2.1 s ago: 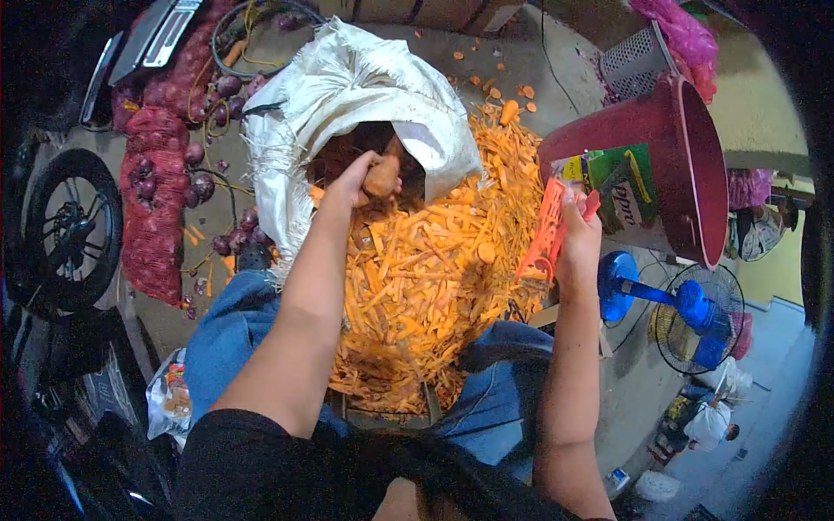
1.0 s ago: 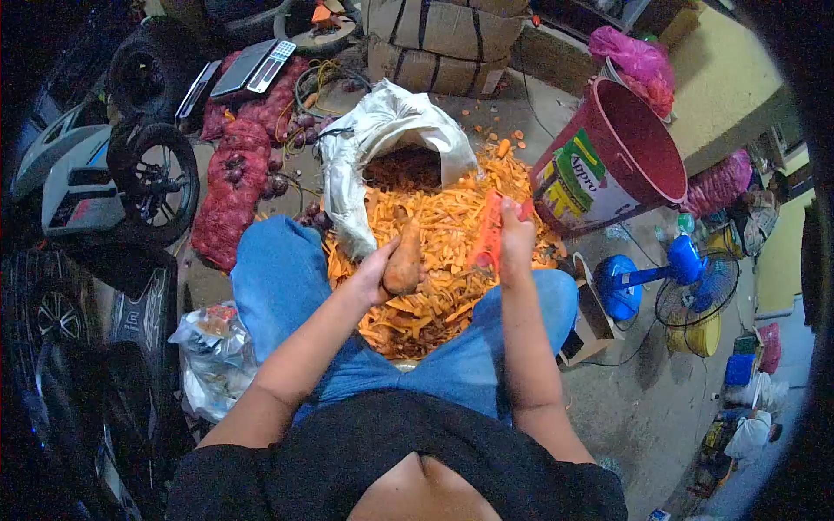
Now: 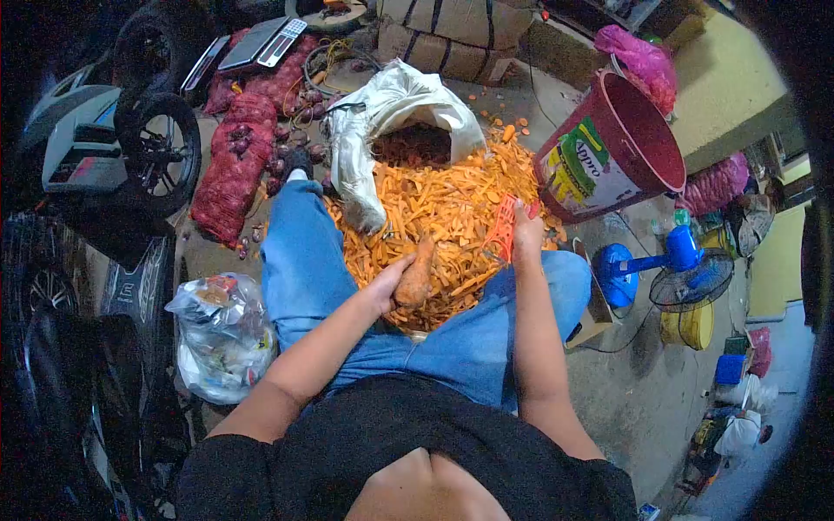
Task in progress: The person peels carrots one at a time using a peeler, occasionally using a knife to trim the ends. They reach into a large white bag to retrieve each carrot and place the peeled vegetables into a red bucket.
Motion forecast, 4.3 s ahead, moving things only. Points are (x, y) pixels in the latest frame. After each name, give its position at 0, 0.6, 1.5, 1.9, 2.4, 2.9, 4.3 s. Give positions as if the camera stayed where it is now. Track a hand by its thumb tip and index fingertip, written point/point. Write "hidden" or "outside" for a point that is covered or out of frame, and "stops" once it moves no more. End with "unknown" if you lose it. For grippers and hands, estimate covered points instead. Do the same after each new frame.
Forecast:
thick carrot: (416, 276) (418, 264) (418, 267) (431, 274) (448, 269) (431, 236) (444, 185)
orange plastic peeler: (502, 231) (506, 236) (484, 240) (439, 249) (507, 218) (479, 225) (457, 170)
small red-handled knife: (534, 207) (539, 212) (523, 218) (478, 210) (535, 215) (527, 200) (499, 146)
left hand: (412, 254)/(428, 265) (413, 244)/(433, 252) (413, 248)/(435, 258) (431, 242)/(451, 252) (448, 247)/(463, 267) (426, 212)/(445, 224) (443, 164)/(461, 175)
right hand: (519, 199)/(516, 212) (525, 205)/(519, 220) (506, 211)/(494, 213) (461, 210)/(456, 222) (526, 202)/(515, 216) (501, 197)/(497, 205) (479, 144)/(479, 151)

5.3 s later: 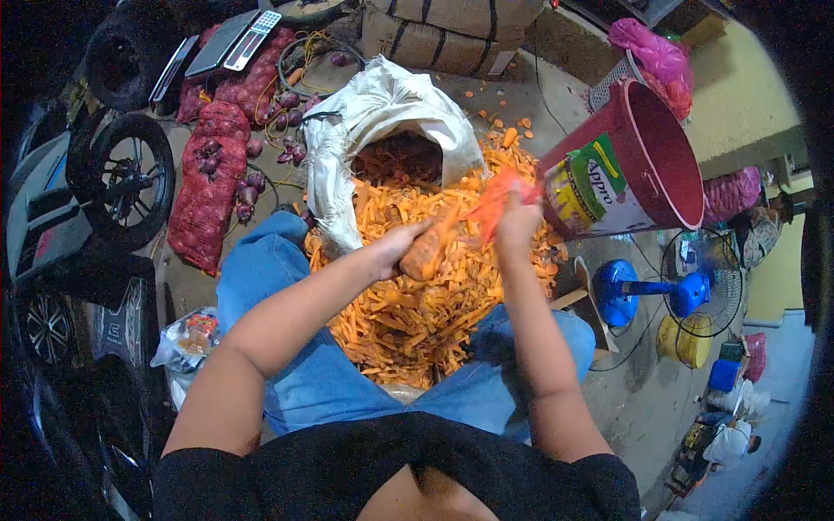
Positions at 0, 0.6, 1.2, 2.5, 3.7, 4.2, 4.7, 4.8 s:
thick carrot: (429, 245) (425, 253) (434, 262) (424, 252) (443, 267) (423, 229) (439, 253) (452, 268)
orange plastic peeler: (487, 208) (446, 231) (484, 205) (446, 228) (538, 193) (492, 205) (470, 205) (521, 194)
small red-handled knife: (534, 191) (498, 194) (524, 188) (495, 192) (575, 192) (534, 183) (511, 192) (553, 192)
left hand: (434, 225)/(451, 241) (430, 224)/(447, 234) (441, 238)/(455, 249) (434, 214)/(454, 229) (442, 233)/(454, 257) (421, 198)/(434, 213) (442, 224)/(458, 240) (452, 237)/(465, 261)
right hand: (515, 184)/(512, 187) (481, 191)/(480, 194) (515, 181)/(515, 187) (473, 190)/(474, 192) (564, 179)/(564, 185) (512, 174)/(501, 180) (501, 181)/(496, 185) (546, 181)/(539, 187)

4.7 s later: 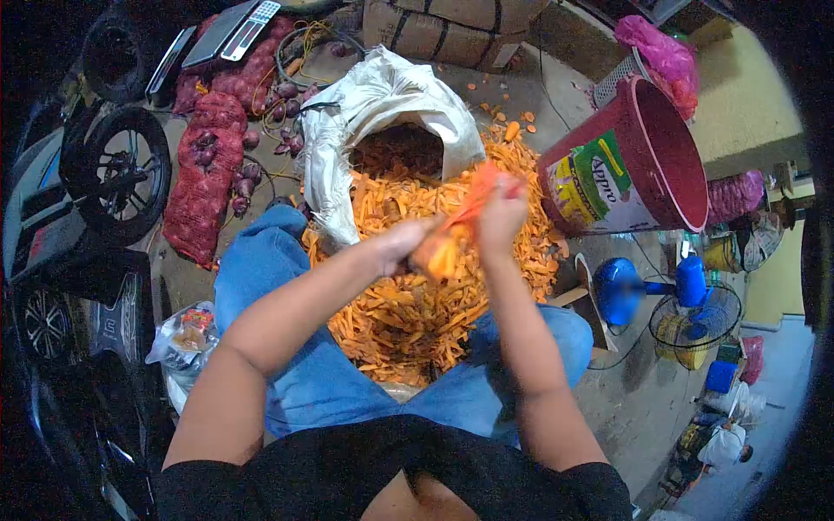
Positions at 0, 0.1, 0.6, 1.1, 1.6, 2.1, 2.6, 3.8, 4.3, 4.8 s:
thick carrot: (438, 251) (452, 267) (448, 264) (453, 269) (442, 259) (442, 259) (439, 258) (447, 248) (450, 254) (450, 257)
orange plastic peeler: (472, 202) (524, 191) (521, 189) (524, 190) (500, 190) (483, 196) (477, 199) (535, 189) stops
small red-handled knife: (515, 189) (558, 190) (555, 185) (558, 186) (537, 183) (523, 184) (518, 185) (574, 188) stops
left hand: (442, 221)/(458, 238) (452, 235)/(465, 260) (448, 233)/(460, 253) (455, 237)/(470, 257) (445, 230)/(460, 247) (440, 225)/(455, 245) (446, 227)/(463, 245) (448, 224)/(463, 242) (453, 231)/(467, 244) (449, 224)/(465, 241)
right hand: (504, 178)/(499, 181) (551, 179)/(543, 184) (547, 172)/(542, 179) (546, 177)/(542, 183) (528, 168)/(518, 173) (511, 174)/(506, 179) (507, 175)/(499, 177) (563, 177)/(555, 182) (554, 175)/(545, 178) (555, 175)/(549, 181)

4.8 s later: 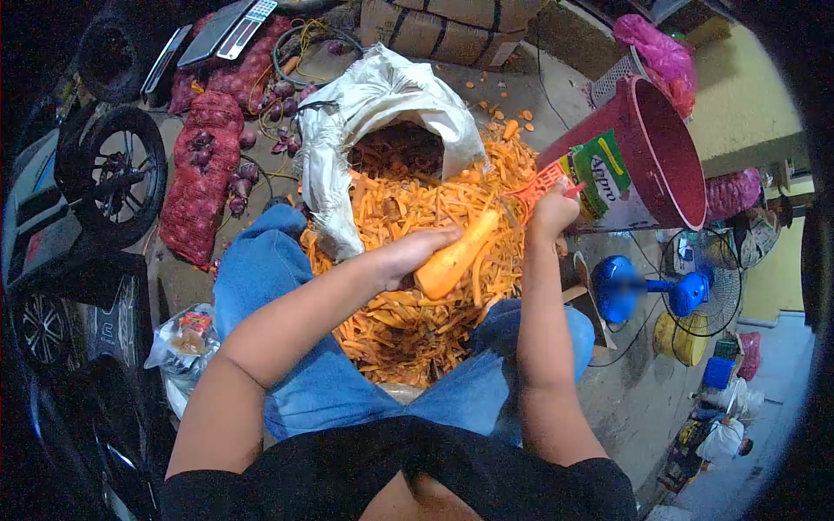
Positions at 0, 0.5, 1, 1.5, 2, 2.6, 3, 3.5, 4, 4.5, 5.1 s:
thick carrot: (455, 258) (456, 260) (454, 267) (434, 201) (447, 211) (419, 194) (454, 203) (427, 184) (430, 187) (459, 256) (420, 241)
orange plastic peeler: (534, 189) (528, 190) (546, 190) (492, 216) (476, 241) (431, 261) (472, 231) (468, 234) (462, 238) (454, 255) (446, 273)
small red-handled knife: (573, 189) (567, 188) (582, 194) (518, 177) (482, 200) (450, 187) (519, 171) (481, 191) (463, 199) (477, 220) (461, 208)
left hand: (454, 226)/(470, 242) (451, 226)/(466, 237) (460, 243)/(475, 259) (443, 224)/(431, 202) (448, 237)/(443, 210) (430, 185)/(433, 178) (434, 219)/(439, 190) (431, 209)/(428, 186) (434, 209)/(427, 187) (451, 261)/(463, 238) (399, 235)/(405, 230)
right hand: (558, 176)/(551, 181) (553, 176)/(541, 185) (565, 177)/(557, 182) (501, 169)/(495, 170) (471, 209)/(470, 209) (421, 208)/(412, 203) (493, 177)/(482, 180) (469, 194)/(474, 194) (464, 209)/(472, 205) (468, 224)/(473, 231) (438, 237)/(434, 239)

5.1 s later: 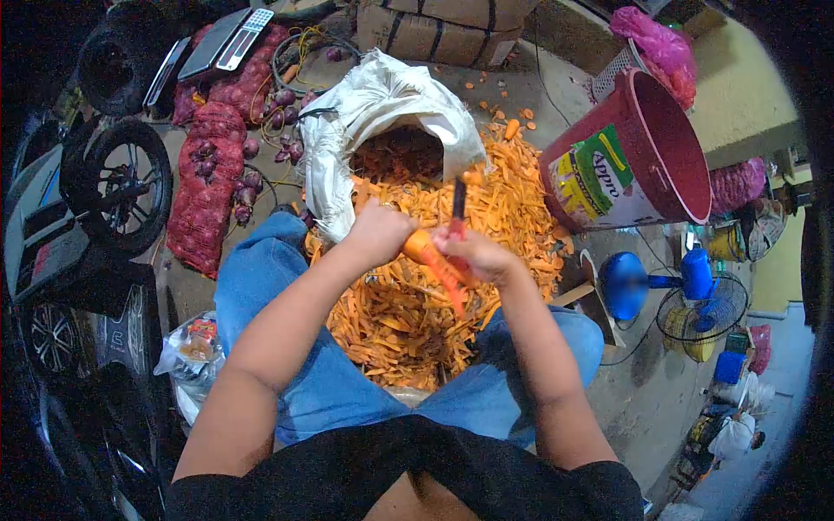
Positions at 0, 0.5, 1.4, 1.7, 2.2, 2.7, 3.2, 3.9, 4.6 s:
thick carrot: (420, 245) (578, 156) (512, 216) (503, 219) (698, 158) hidden hidden hidden hidden
orange plastic peeler: (446, 276) (573, 221) (541, 245) (534, 248) (623, 223) (544, 226) (530, 202) (508, 182) (508, 173)
small red-handled knife: (459, 211) (629, 178) (558, 206) (541, 217) (666, 202) (572, 169) (570, 170) (538, 151) (534, 146)
left hand: (398, 239)/(404, 235) (395, 215)/(400, 191) (406, 246)/(406, 222) (406, 247)/(404, 226) (407, 252)/(404, 232) (410, 254)/(405, 238) (386, 213)/(384, 213) (410, 146)/(403, 139) (447, 152)/(442, 157)
right hand: (436, 241)/(433, 242) (602, 176)/(588, 180) (540, 222)/(532, 225) (531, 226)/(523, 227) (651, 193)/(644, 188) (550, 180)/(550, 194) (540, 169)/(534, 171) (519, 153)/(514, 155) (516, 152)/(516, 154)

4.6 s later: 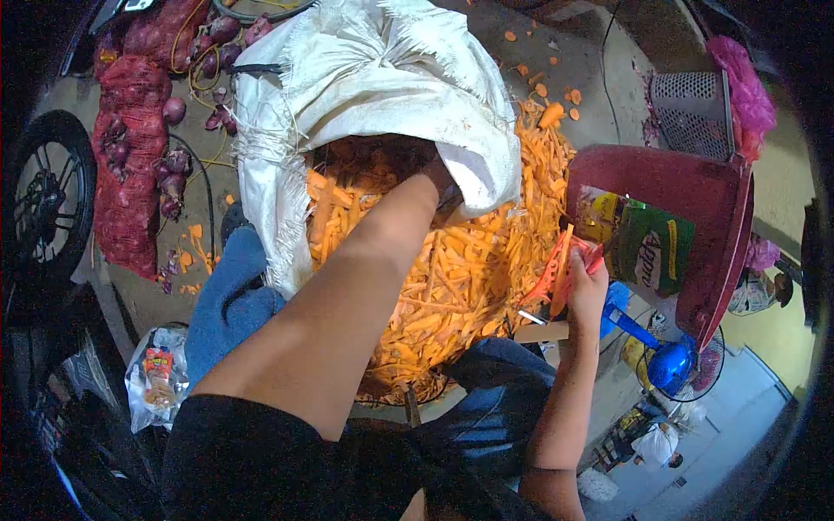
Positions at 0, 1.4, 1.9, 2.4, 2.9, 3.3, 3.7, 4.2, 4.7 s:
orange plastic peeler: (549, 276) (500, 430) (479, 418) (460, 436) (472, 442) (468, 442) (463, 436) (474, 440) (468, 419)
small red-handled knife: (601, 253) (560, 399) (560, 389) (514, 404) (446, 423) (439, 419) (438, 417) (448, 418) hidden
long carrot: hidden (446, 456) (420, 489) (406, 493) (438, 505) (468, 502) (471, 501) (474, 497) (479, 481)
left hand: (460, 152)/(449, 149) (462, 476)/(486, 434) (394, 500)/(453, 481) (458, 511)/(449, 478) (492, 509)/(481, 495) (488, 508)/(479, 501) (484, 508)/(477, 500) (488, 507)/(481, 494) (492, 490)/(487, 481)
right hand: (574, 249)/(570, 244) (526, 412)/(517, 404) (502, 400)/(488, 396) (481, 417)/(477, 412) (461, 434)/(460, 424) (447, 435)/(451, 419) (446, 430)/(461, 411) (450, 433)/(468, 411) (447, 410)/(458, 385)

